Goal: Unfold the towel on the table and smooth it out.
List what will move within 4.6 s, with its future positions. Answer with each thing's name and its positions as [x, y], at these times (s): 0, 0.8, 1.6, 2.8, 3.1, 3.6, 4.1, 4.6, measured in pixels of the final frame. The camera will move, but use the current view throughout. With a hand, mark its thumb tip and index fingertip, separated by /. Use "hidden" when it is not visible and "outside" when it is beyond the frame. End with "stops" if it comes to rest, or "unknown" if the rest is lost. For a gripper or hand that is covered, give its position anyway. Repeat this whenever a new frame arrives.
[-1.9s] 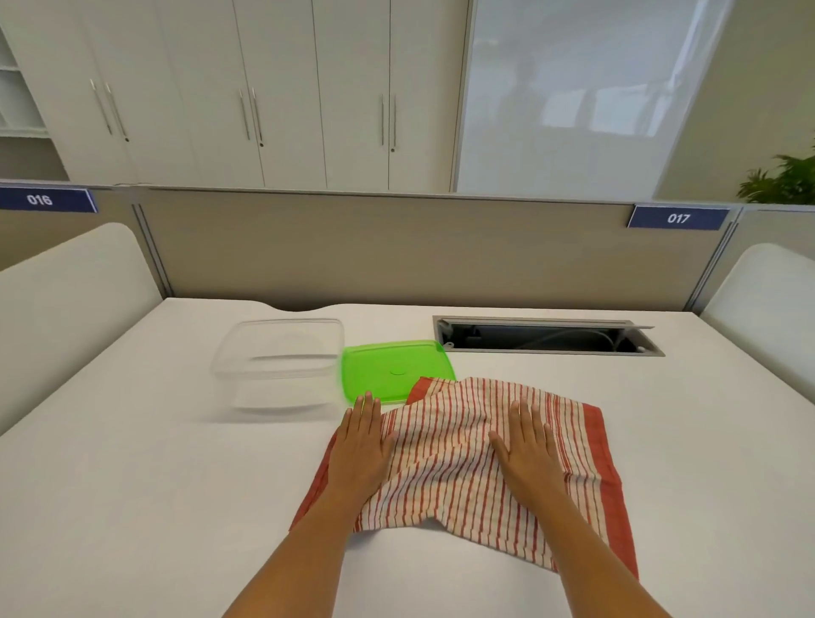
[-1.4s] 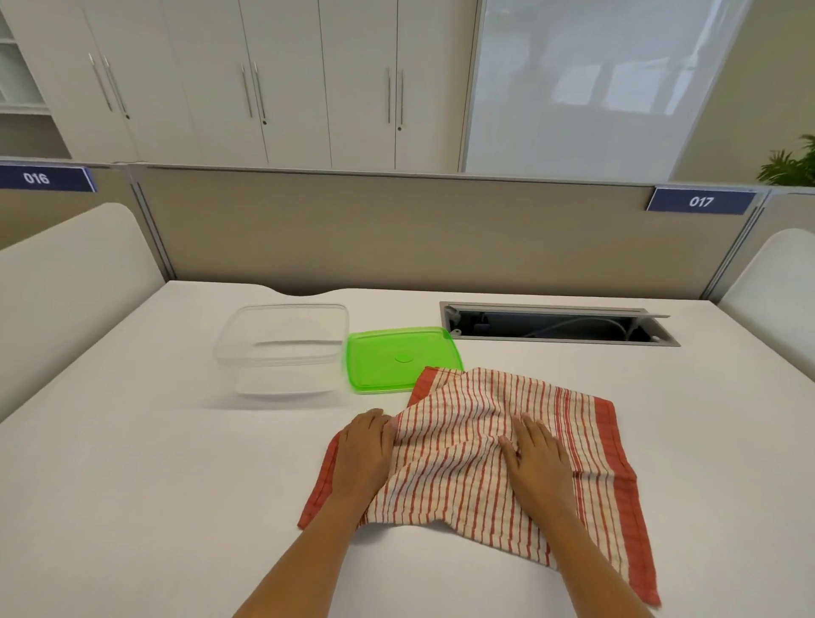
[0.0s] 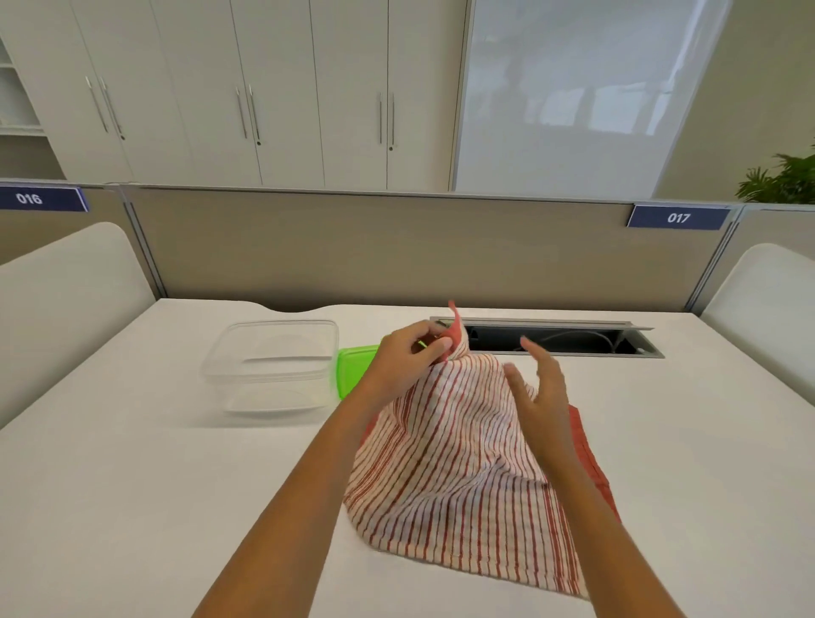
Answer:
red and white striped towel: [465, 465] [463, 441] [411, 390] [412, 447] [413, 448] [384, 408] [435, 332] [434, 381]
left hand: [448, 340]/[455, 338] [393, 333]/[392, 326] [190, 248]/[242, 259] [409, 247]/[427, 250] [409, 240]/[435, 253] [311, 179]/[340, 203] [273, 137]/[305, 154] [460, 131]/[475, 119]
right hand: [506, 365]/[520, 340] [540, 255]/[546, 250] [662, 246]/[657, 237] [438, 247]/[427, 237] [433, 245]/[431, 238] [459, 292]/[472, 276] [523, 156]/[547, 147] [462, 163]/[478, 126]

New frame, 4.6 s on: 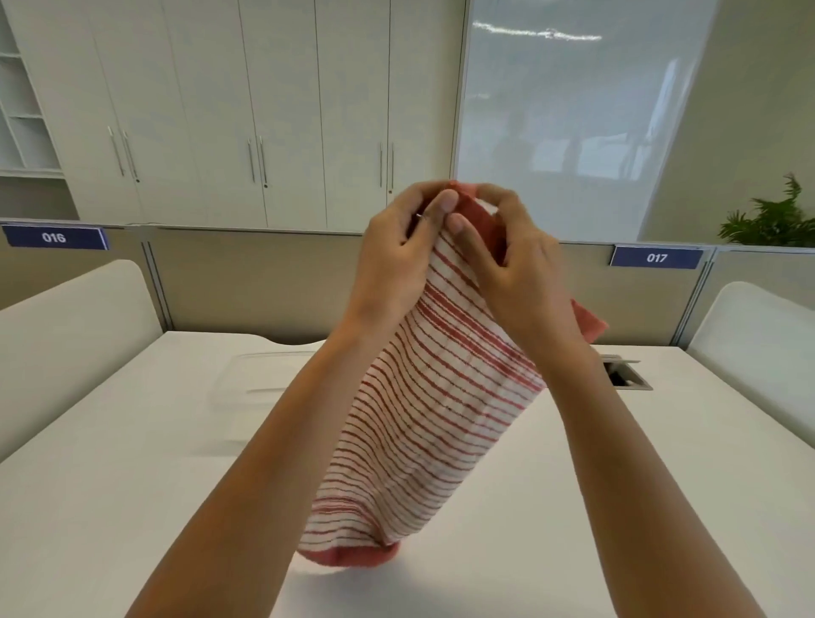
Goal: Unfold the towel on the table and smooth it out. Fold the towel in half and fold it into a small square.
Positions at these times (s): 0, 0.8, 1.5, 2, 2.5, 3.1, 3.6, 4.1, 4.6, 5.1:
red and white striped towel: [427, 395] [496, 406] [455, 404] [447, 510] [444, 511] [441, 504] [437, 507] [430, 511] [440, 511] [410, 509]
left hand: [448, 192]/[460, 182] [388, 442]/[401, 440] [260, 360]/[271, 355] [305, 432]/[306, 419] [313, 499]/[305, 501] [299, 491]/[280, 523] [274, 518]/[267, 536] [293, 493]/[272, 491] [300, 459]/[299, 461] [303, 461]/[309, 451]
right hand: [449, 217]/[463, 187] [558, 191]/[551, 191] [636, 320]/[621, 320] [562, 408]/[558, 411] [573, 498]/[577, 501] [587, 501]/[591, 504] [590, 505]/[593, 507] [582, 495]/[591, 500] [579, 478]/[584, 483] [472, 406]/[472, 406]

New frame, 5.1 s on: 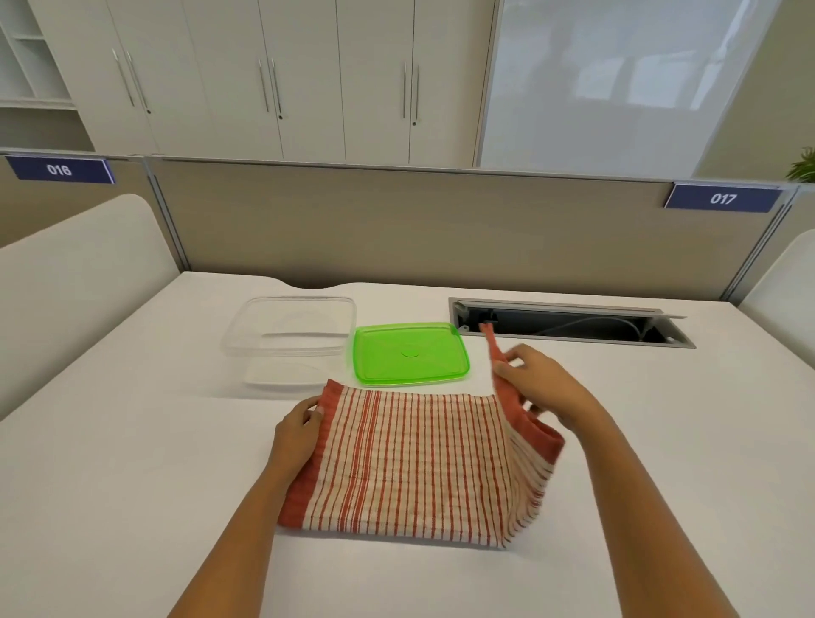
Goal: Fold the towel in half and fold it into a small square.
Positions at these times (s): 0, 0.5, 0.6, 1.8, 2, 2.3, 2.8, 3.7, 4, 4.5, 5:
red and white striped towel: [427, 461] [392, 464] [393, 458] [394, 466] [420, 451] [438, 404] [406, 382] [430, 474] [433, 476] [438, 470] [447, 436]
left hand: [318, 408]/[325, 398] [313, 409]/[325, 397] [313, 409]/[325, 396] [321, 437]/[315, 416] [344, 433]/[312, 401] [394, 373]/[397, 335] [369, 319]/[372, 306] [379, 431]/[390, 441] [396, 435]/[374, 440] [381, 443]/[386, 439] [366, 407]/[382, 388]
right hand: [497, 362]/[497, 362] [347, 389]/[358, 385] [336, 397]/[348, 392] [448, 427]/[456, 413] [448, 384]/[439, 368] [445, 338]/[423, 330] [494, 362]/[494, 362] [486, 441]/[486, 447] [480, 460]/[475, 450] [500, 451]/[490, 428] [521, 401]/[512, 392]

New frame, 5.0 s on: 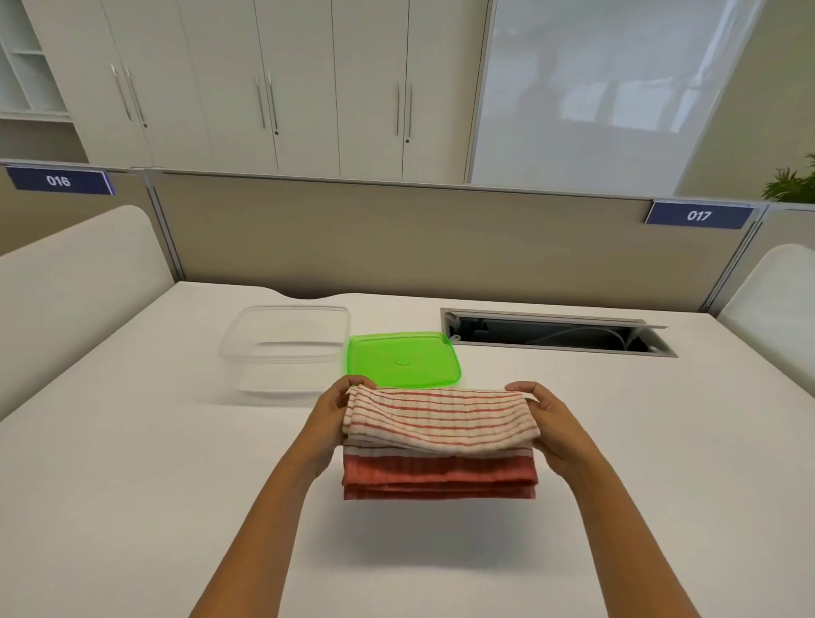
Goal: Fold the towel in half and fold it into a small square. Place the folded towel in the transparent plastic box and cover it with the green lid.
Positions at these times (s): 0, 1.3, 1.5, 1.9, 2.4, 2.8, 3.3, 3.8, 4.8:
red and white striped towel: [439, 440] [437, 487] [442, 490] [438, 487] [435, 488] [434, 489] [393, 443] [320, 310] [292, 339]
left hand: [361, 411]/[376, 393] [365, 473]/[357, 442] [367, 479]/[367, 418] [428, 454]/[417, 425] [368, 461]/[335, 434] [369, 464]/[358, 446] [333, 414]/[322, 410] [268, 309]/[259, 289] [272, 327]/[260, 343]
right hand: [510, 405]/[501, 397] [501, 489]/[508, 480] [508, 493]/[513, 459] [450, 458]/[463, 425] [495, 468]/[520, 443] [492, 465]/[504, 451] [452, 424]/[459, 416] [368, 321]/[379, 289] [314, 336]/[321, 340]

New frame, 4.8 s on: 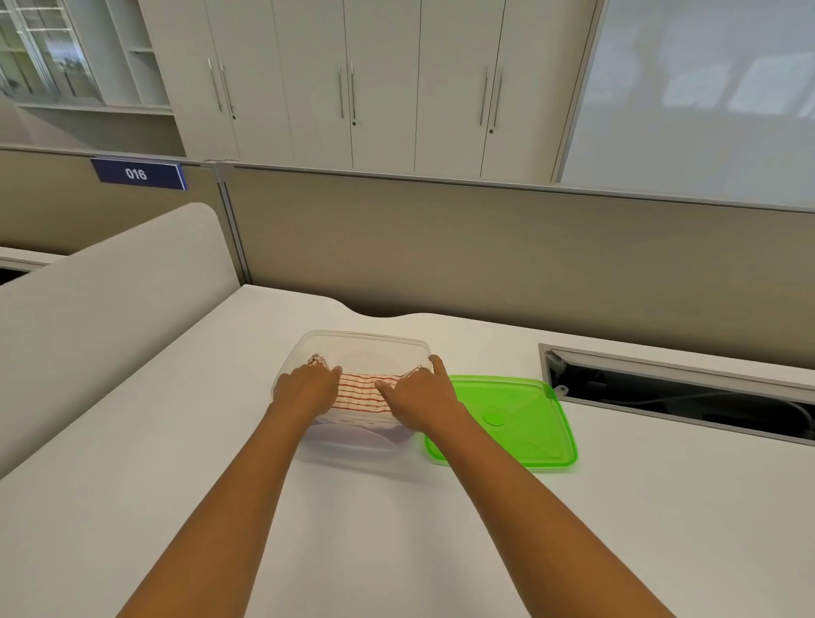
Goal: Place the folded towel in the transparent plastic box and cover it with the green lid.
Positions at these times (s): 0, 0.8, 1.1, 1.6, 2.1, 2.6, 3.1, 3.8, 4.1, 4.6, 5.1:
green plastic lid: [502, 420] [498, 424] [501, 432] [525, 394] [483, 408] [389, 358] [358, 375] [352, 378] [355, 377] [357, 373] [357, 371]
left hand: [336, 363]/[321, 377] [346, 388]/[344, 380] [347, 399]/[350, 387] [388, 370]/[390, 358] [391, 359]/[400, 368] [303, 329]/[307, 321] [285, 350]/[290, 351] [289, 330]/[296, 346] [303, 329]/[304, 332] [305, 326]/[305, 332] [307, 323]/[302, 336]
right hand: [386, 382]/[393, 382] [509, 466]/[504, 443] [524, 472]/[510, 461] [552, 385]/[552, 364] [518, 341]/[518, 306] [471, 380]/[479, 342] [418, 394]/[433, 368] [424, 358]/[433, 361] [425, 348]/[424, 362] [427, 341]/[420, 352] [427, 343]/[417, 353]

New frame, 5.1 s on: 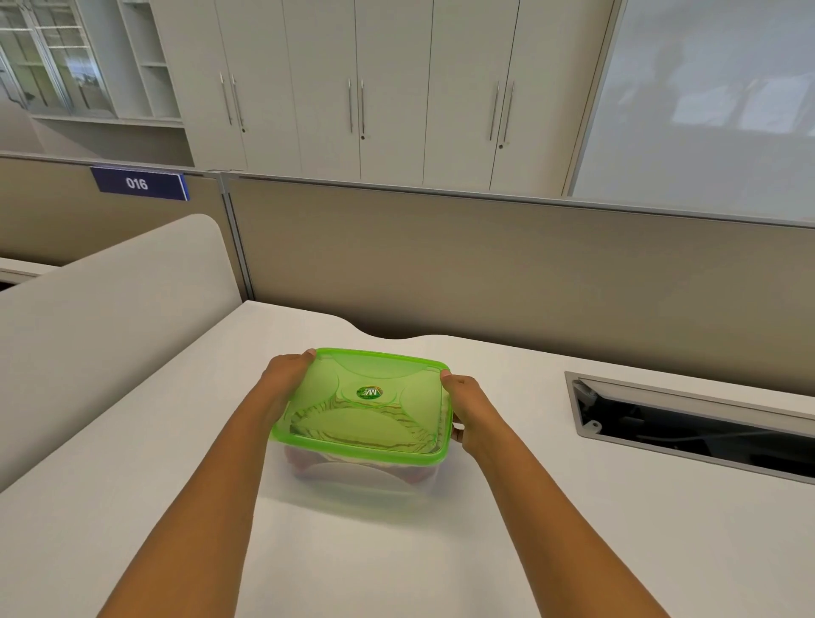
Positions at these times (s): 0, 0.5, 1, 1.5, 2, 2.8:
right hand: [445, 372]/[434, 383] [443, 381]/[440, 387] [450, 372]/[449, 381] [444, 368]/[436, 381] [448, 372]/[439, 379] [465, 393]/[444, 398]

